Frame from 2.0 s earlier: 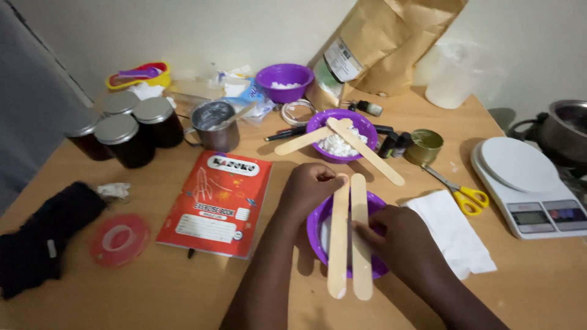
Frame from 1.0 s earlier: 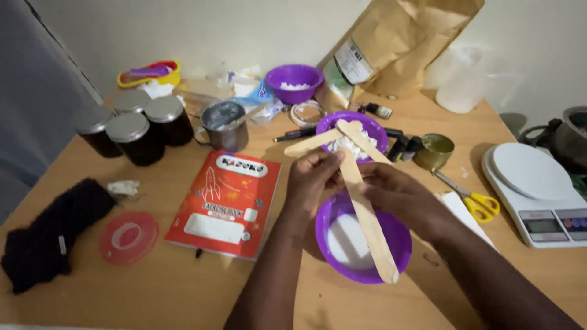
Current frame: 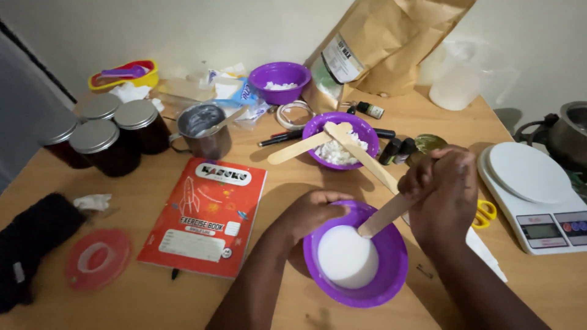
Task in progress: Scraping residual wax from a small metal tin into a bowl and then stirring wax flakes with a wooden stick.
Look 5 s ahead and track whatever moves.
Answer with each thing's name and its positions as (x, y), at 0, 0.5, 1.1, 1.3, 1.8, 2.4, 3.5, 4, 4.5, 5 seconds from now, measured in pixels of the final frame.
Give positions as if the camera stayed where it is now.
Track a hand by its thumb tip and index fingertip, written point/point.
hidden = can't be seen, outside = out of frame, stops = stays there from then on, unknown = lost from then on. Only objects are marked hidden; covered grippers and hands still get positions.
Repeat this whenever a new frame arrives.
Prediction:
wooden stirring stick with waxy tip: (404, 202) (404, 205) (404, 205) (405, 206) (403, 207) (388, 214) (408, 207) (401, 208) (393, 210) (411, 209)
left hand: (346, 208)/(355, 197) (341, 213)/(354, 210) (339, 214)/(353, 210) (338, 214)/(352, 212) (342, 214)/(351, 209) (341, 214)/(351, 208) (339, 212)/(345, 215) (340, 212)/(348, 207) (341, 213)/(347, 207) (337, 213)/(336, 219)
right hand: (467, 149)/(434, 155) (452, 149)/(431, 161) (447, 143)/(437, 158) (447, 145)/(436, 159) (439, 153)/(430, 158) (419, 160)/(414, 164) (438, 150)/(434, 160) (430, 154)/(425, 160) (421, 160)/(420, 165) (457, 176)/(440, 188)

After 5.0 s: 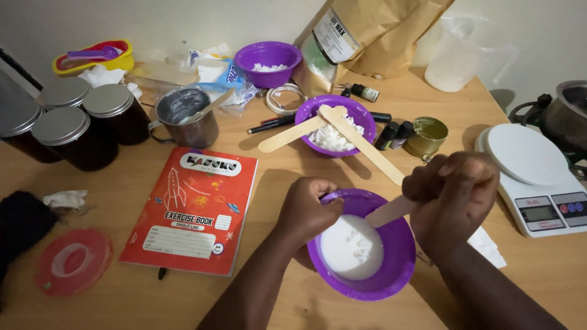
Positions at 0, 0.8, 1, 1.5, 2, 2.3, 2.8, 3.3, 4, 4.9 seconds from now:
wooden stirring stick with waxy tip: (417, 199) (410, 188) (400, 191) (419, 190) (415, 191) (413, 187) (414, 179) (405, 181) (396, 183) (393, 192)
purple bowl of white wax: (361, 244) (363, 244) (360, 242) (362, 229) (357, 234) stops
left hand: (335, 203)/(334, 210) (335, 203)/(342, 205) (338, 203)/(343, 196) (334, 188)/(315, 200) (332, 183)/(318, 195) (337, 183)/(335, 182) (332, 173)/(333, 180) (331, 168)/(332, 183) (323, 159)/(334, 177) (351, 175)/(350, 171)
right hand: (471, 162)/(449, 175) (459, 139)/(451, 157) (440, 147)/(441, 155) (480, 143)/(461, 164) (469, 145)/(458, 164) (479, 139)/(443, 151) (477, 141)/(429, 123) (459, 131)/(429, 124) (440, 126)/(418, 132) (424, 138)/(395, 135)

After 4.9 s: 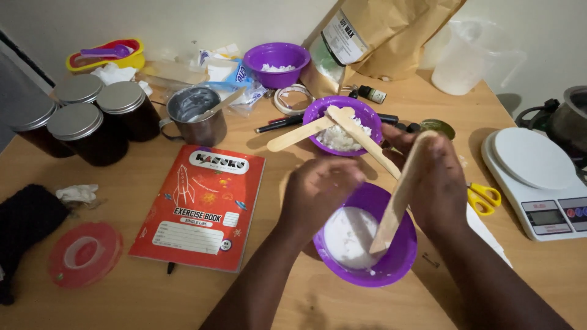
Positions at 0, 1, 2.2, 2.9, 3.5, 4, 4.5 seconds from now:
wooden stirring stick with waxy tip: (403, 192) (341, 194) stops
flat wooden craft stick: (310, 130) (310, 130) (319, 121) stops
flat wooden craft stick: (370, 145) (369, 144) (369, 131) stops
left hand: (360, 175)/(359, 172) (293, 145)/(293, 156) (282, 137)/(297, 141) (245, 139)/(257, 139) (231, 143)/(268, 171) (233, 141)/(272, 167) (234, 140)/(273, 165)
right hand: (434, 140)/(405, 136) (384, 155)/(384, 170) (403, 137)/(386, 141) (480, 129)/(453, 144) (493, 158)/(508, 163) (460, 225)/(474, 226) (464, 208)/(455, 208)

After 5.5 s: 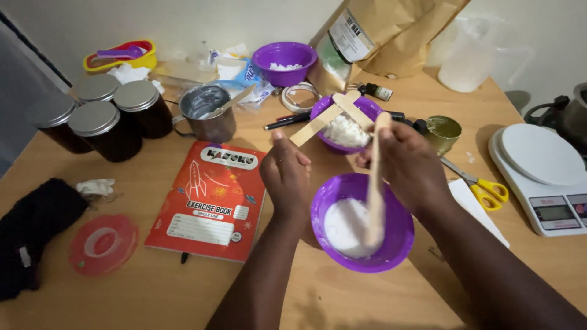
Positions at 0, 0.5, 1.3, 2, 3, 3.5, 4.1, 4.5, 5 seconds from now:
wooden stirring stick with waxy tip: (377, 180) (416, 178) (427, 180) (436, 179) (431, 176) (415, 180) (444, 176) (439, 176) (429, 179)
purple bowl of white wax: (362, 223) (362, 223) (369, 227) (376, 228) (376, 229) (375, 228) stops
left hand: (277, 133)/(308, 166) (351, 163)/(331, 183) (352, 180)/(354, 179) (362, 183)/(365, 187) (363, 185)/(364, 186) (362, 188)/(363, 184) (359, 183)/(362, 187) stops
right hand: (388, 133)/(375, 131) (466, 123)/(440, 127) (501, 116)/(466, 138) (506, 122)/(475, 146) (496, 115)/(472, 140) (467, 124)/(451, 139) (521, 119)/(487, 143) (497, 111)/(473, 141) (480, 114)/(464, 137)

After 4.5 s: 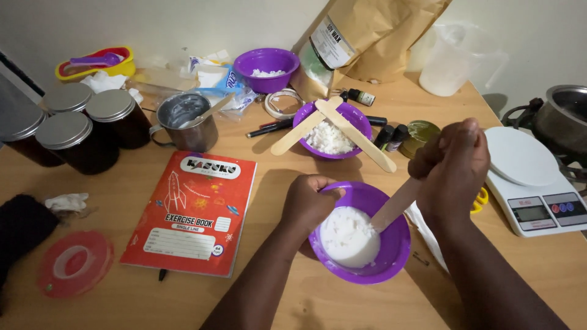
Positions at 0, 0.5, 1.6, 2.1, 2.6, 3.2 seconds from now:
wooden stirring stick with waxy tip: (417, 183) (409, 186) (388, 197) (420, 184) (419, 182) (414, 175)
right hand: (470, 119)/(449, 149) (455, 121)/(440, 144) (419, 139)/(412, 156) (475, 138)/(462, 157) (478, 127)/(457, 153) (469, 117)/(451, 144)

